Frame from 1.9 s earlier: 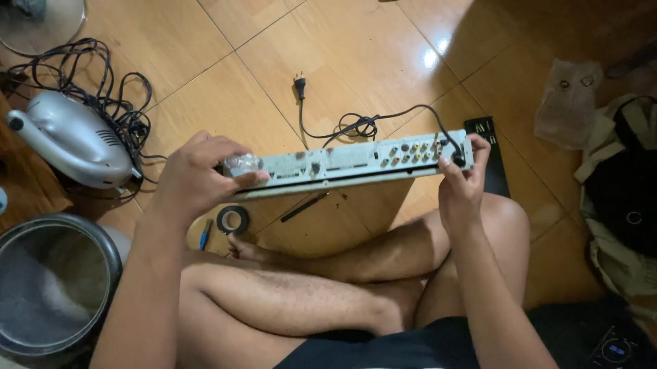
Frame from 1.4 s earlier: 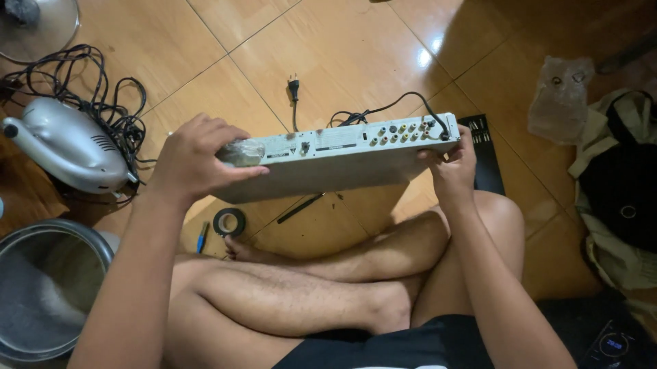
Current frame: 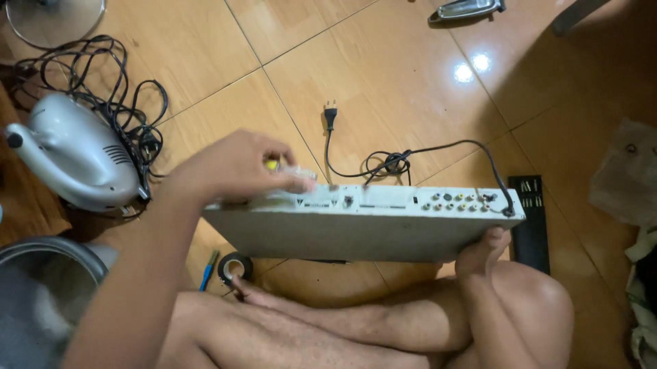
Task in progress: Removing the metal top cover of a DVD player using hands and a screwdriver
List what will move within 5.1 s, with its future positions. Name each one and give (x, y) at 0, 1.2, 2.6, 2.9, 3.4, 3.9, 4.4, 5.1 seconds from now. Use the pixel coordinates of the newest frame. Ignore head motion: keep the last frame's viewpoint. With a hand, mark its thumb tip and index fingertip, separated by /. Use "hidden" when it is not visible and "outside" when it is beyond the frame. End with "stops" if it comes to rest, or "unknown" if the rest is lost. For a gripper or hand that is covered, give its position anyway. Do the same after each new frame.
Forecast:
silver Samsung DVD player: (359, 223) (361, 210) (365, 184) (366, 187) (371, 185) (360, 180) (357, 180) (371, 174)
clear-handled screwdriver: (282, 169) (305, 76) (249, 188) (252, 189) (263, 184) (296, 169) (295, 164) (255, 180)
left hand: (307, 191)/(289, 176) (300, 82)/(303, 81) (261, 190)/(254, 204) (262, 192)/(253, 214) (272, 189)/(263, 210) (293, 178)/(294, 156) (288, 176)/(293, 158) (270, 190)/(262, 192)
right hand: (505, 221)/(489, 209) (504, 189)/(476, 194) (464, 177)/(463, 182) (467, 183)/(469, 179) (466, 190)/(482, 176) (402, 251)/(434, 200) (410, 245)/(414, 199) (458, 212)/(471, 201)

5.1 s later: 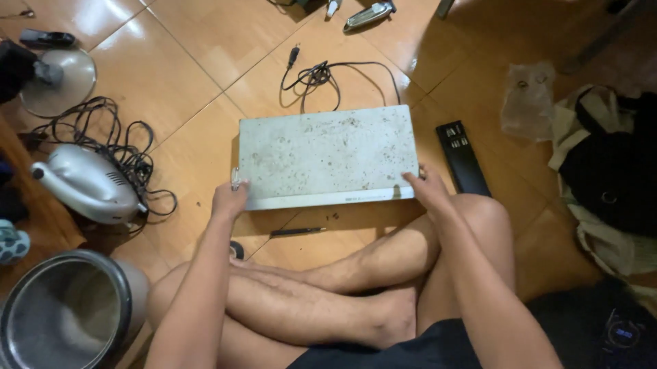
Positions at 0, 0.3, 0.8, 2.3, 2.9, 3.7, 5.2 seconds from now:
clear-handled screwdriver: (234, 179) (231, 170) (233, 178) (232, 175) (239, 175) (236, 174) (220, 229)
left hand: (247, 184)/(243, 191) (240, 176)/(239, 182) (243, 181)/(247, 190) (242, 168)/(244, 181) (251, 171)/(251, 186) (250, 169)/(247, 187) (265, 250)/(246, 195)
right hand: (404, 173)/(417, 165) (424, 161)/(429, 152) (428, 158)/(428, 148) (407, 153)/(425, 161) (414, 155)/(430, 156) (406, 153)/(419, 160) (410, 150)/(414, 158)

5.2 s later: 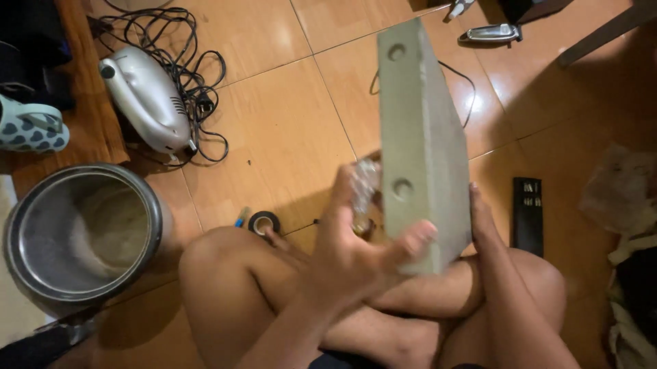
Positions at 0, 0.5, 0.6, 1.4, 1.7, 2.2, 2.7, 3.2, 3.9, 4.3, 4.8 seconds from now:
silver Samsung DVD player: (435, 164) (471, 202) (474, 185) (494, 221) (505, 254) (462, 195) (437, 181) (371, 199) (346, 188) (353, 153) (352, 134)
clear-handled screwdriver: (362, 195) (470, 271) (477, 264) (406, 239) (379, 203) (341, 151) (292, 121) (253, 145) (234, 147) stops
left hand: (423, 233)/(394, 167) outside/(488, 251) (517, 303)/(506, 223) (510, 219)/(459, 124) (483, 262)/(454, 145) (444, 186)/(396, 111) (371, 155)/(327, 103) (285, 175)/(283, 101) (203, 133)/(224, 108) (201, 136)/(216, 118) (212, 126)/(223, 123)
right hand: (490, 173)/(480, 181) (502, 179)/(489, 184) (493, 193)/(481, 194) (483, 192)/(468, 189) (475, 190)/(457, 186) (481, 202)/(460, 195) (531, 236)/(487, 218) (476, 217)/(454, 210) (461, 244)/(481, 208) (459, 218)/(480, 184) (445, 207)/(465, 167)

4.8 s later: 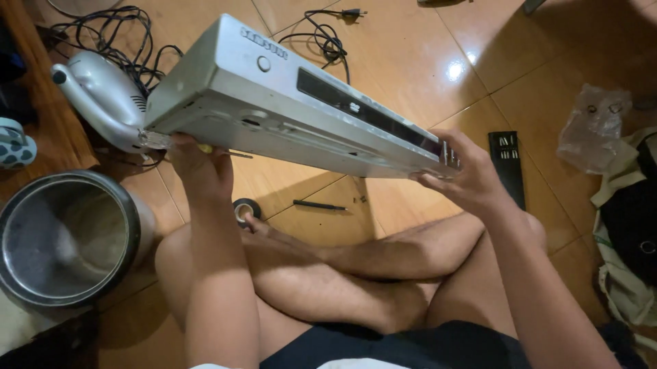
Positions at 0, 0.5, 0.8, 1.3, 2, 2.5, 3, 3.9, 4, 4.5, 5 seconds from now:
silver Samsung DVD player: (308, 118) (306, 132) (323, 159) (357, 156) (369, 148) (367, 146) (366, 141) (365, 146) stops
clear-handled screwdriver: (190, 146) (188, 155) (204, 155) (232, 154) (258, 135) (267, 136) (266, 144) stops
left hand: (167, 128)/(181, 124) (214, 140)/(194, 137) (193, 156)/(195, 139) (218, 122)/(251, 126) (280, 129)/(270, 131) (282, 139)/(273, 145) (280, 141)/(275, 151) (277, 143)/(265, 157) stops
right hand: (409, 179)/(422, 136) (406, 188)/(407, 144) (398, 202)/(400, 168) (402, 194)/(389, 185) (398, 199)/(375, 165) (394, 191)/(374, 163) (393, 196)/(373, 158) (459, 136)/(457, 158) (458, 134)/(460, 159) (463, 131)/(464, 162) (455, 137)/(452, 164)

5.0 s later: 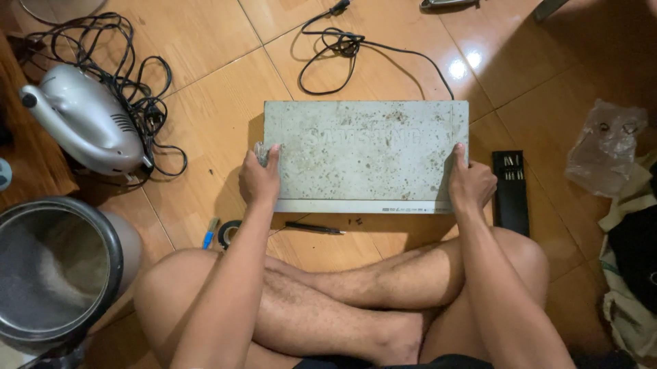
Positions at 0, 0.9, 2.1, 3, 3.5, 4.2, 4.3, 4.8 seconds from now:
silver Samsung DVD player: (366, 156) (362, 156) (367, 149) (375, 145) (402, 140) (361, 151) stops
clear-handled screwdriver: (261, 153) (259, 151) (257, 151) (256, 147) (417, 92) (454, 101) (446, 105) (231, 163)
left hand: (276, 147)/(264, 161) (276, 146)/(263, 159) (274, 144)/(262, 157) (268, 140)/(258, 153) (438, 105)/(422, 89) (473, 120)/(452, 99) (460, 115)/(448, 98) (242, 167)/(241, 171)
right hand: (459, 147)/(455, 174) (431, 182)/(459, 164) (458, 196)/(467, 174) (444, 211)/(478, 183) (453, 203)/(479, 182) (432, 195)/(447, 194) (432, 196)/(447, 194) (448, 178)/(458, 184)

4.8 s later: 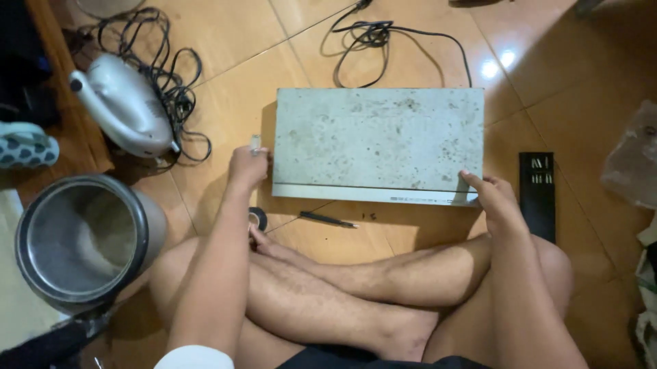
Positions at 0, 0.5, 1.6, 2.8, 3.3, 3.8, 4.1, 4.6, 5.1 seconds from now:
silver Samsung DVD player: (379, 146) (374, 144) (373, 138) (368, 136) (367, 134) (372, 133) (374, 134) (369, 132) (376, 130)
clear-handled screwdriver: (255, 147) (262, 146) (266, 143) (267, 146) (262, 142) (265, 143) (271, 144) (267, 141) (275, 138)
left hand: (264, 150)/(264, 155) (270, 148)/(271, 156) (278, 139)/(286, 153) (287, 147)/(280, 163) (287, 141)/(281, 154) (289, 141)/(282, 158) (289, 142)/(284, 158) (287, 136)/(280, 156) (288, 134)/(285, 152)
right hand: (464, 171)/(475, 179) (454, 171)/(469, 173) (300, 180)/(308, 183) (305, 181)/(314, 184) (306, 183)/(316, 185) (307, 182)/(319, 186) (307, 181)/(324, 186) (303, 179)/(314, 183) (300, 180)/(326, 195)

